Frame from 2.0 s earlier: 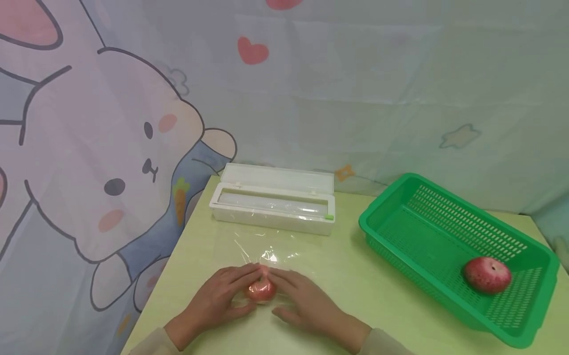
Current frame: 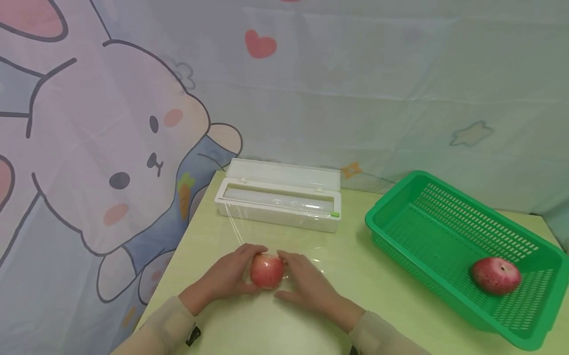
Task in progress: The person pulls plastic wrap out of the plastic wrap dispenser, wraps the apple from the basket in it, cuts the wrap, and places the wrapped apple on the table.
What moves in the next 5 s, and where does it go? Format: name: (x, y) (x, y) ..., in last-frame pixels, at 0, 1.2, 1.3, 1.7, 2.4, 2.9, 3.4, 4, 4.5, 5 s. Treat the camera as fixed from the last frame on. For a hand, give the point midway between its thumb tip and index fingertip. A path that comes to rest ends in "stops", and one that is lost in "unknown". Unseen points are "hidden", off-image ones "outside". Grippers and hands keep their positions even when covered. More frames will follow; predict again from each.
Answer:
red apple: (267, 270) (267, 261) (268, 259) (269, 257) (270, 251) (272, 248) (274, 247) (273, 245) (273, 241) (274, 237)
clear plastic wrap sheet: (271, 248) (271, 243) (271, 243) (272, 241) (274, 237) (274, 235) (275, 235) (275, 233) (275, 230) (275, 228)
left hand: (273, 262) (274, 252) (276, 251) (277, 249) (280, 243) (279, 239) (276, 244) (279, 240) (280, 236) (281, 232)
right hand: (285, 265) (282, 257) (282, 257) (282, 255) (281, 247) (281, 244) (283, 241) (284, 237) stops

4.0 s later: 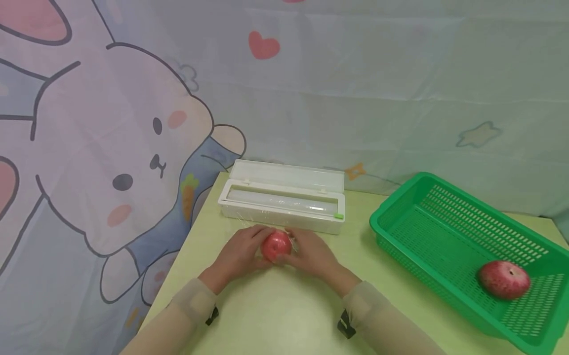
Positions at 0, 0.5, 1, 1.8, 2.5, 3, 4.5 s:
red apple: (276, 247) (276, 242) (277, 239) (280, 236) (281, 232) (278, 231) (280, 226)
clear plastic wrap sheet: (278, 235) (278, 232) (278, 230) (280, 229) (281, 226) (278, 225) (280, 221)
left hand: (282, 242) (284, 237) (285, 233) (281, 235) (282, 228) (282, 226) (283, 219)
right hand: (288, 239) (289, 239) (287, 235) (288, 230) (288, 229) (289, 228) (293, 223)

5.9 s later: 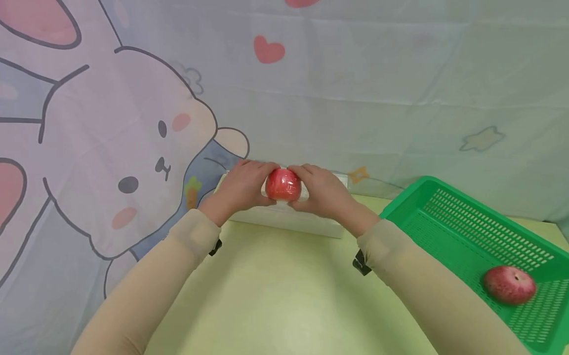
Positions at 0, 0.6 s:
red apple: (283, 185) (286, 161)
clear plastic wrap sheet: (283, 188) (286, 175)
left hand: (284, 187) (286, 166)
right hand: (297, 188) (299, 166)

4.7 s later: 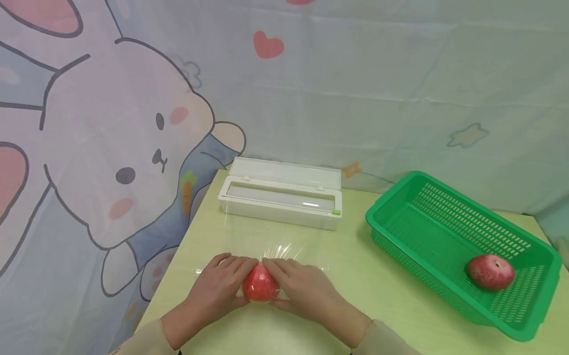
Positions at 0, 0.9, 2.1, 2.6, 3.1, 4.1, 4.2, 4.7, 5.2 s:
red apple: (260, 283) (265, 275) (265, 252) (270, 243) (271, 231) (274, 219) (274, 221) (276, 226) (278, 229)
clear plastic wrap sheet: (269, 257) (271, 248) (271, 244) (274, 240) (273, 236) (276, 234) (278, 236) stops
left hand: (265, 274) (268, 270) (274, 249) (277, 238) (278, 240) (281, 234) stops
right hand: (275, 274) (280, 267) (282, 252) (287, 241) (286, 233) (292, 233) (297, 234) (308, 240) (310, 241)

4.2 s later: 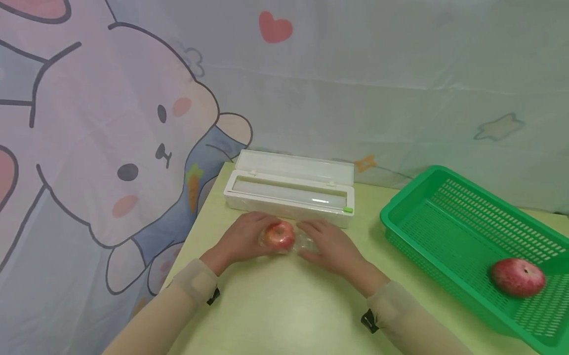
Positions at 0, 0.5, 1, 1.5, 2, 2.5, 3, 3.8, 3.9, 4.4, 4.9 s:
red apple: (279, 237) (281, 242) (284, 246) (283, 248) (294, 238) stops
clear plastic wrap sheet: (285, 237) (288, 238) (289, 239) (289, 240) (302, 246) stops
left hand: (288, 232) (289, 233) (288, 233) (289, 231) (305, 215) (328, 203) (335, 204) (349, 206) stops
right hand: (305, 233) (317, 239) (319, 240) (322, 237) (339, 213) (344, 209) stops

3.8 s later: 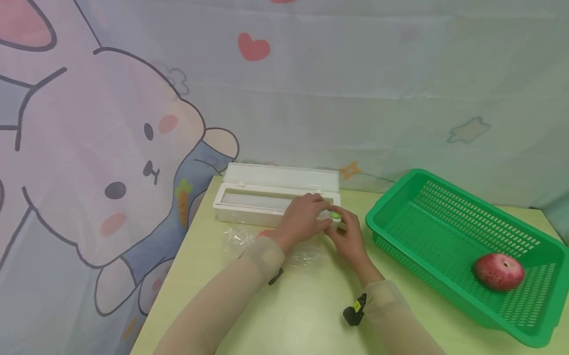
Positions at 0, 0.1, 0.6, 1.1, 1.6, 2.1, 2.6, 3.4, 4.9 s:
green slide cutter of the dispenser: (335, 216) (335, 216) (334, 215) (336, 216) (335, 216) (333, 216) (315, 213) (293, 211) (242, 205)
left hand: (336, 211) (336, 211) (338, 212) (339, 211) (336, 210) (333, 211) (322, 210) (301, 208) (252, 203)

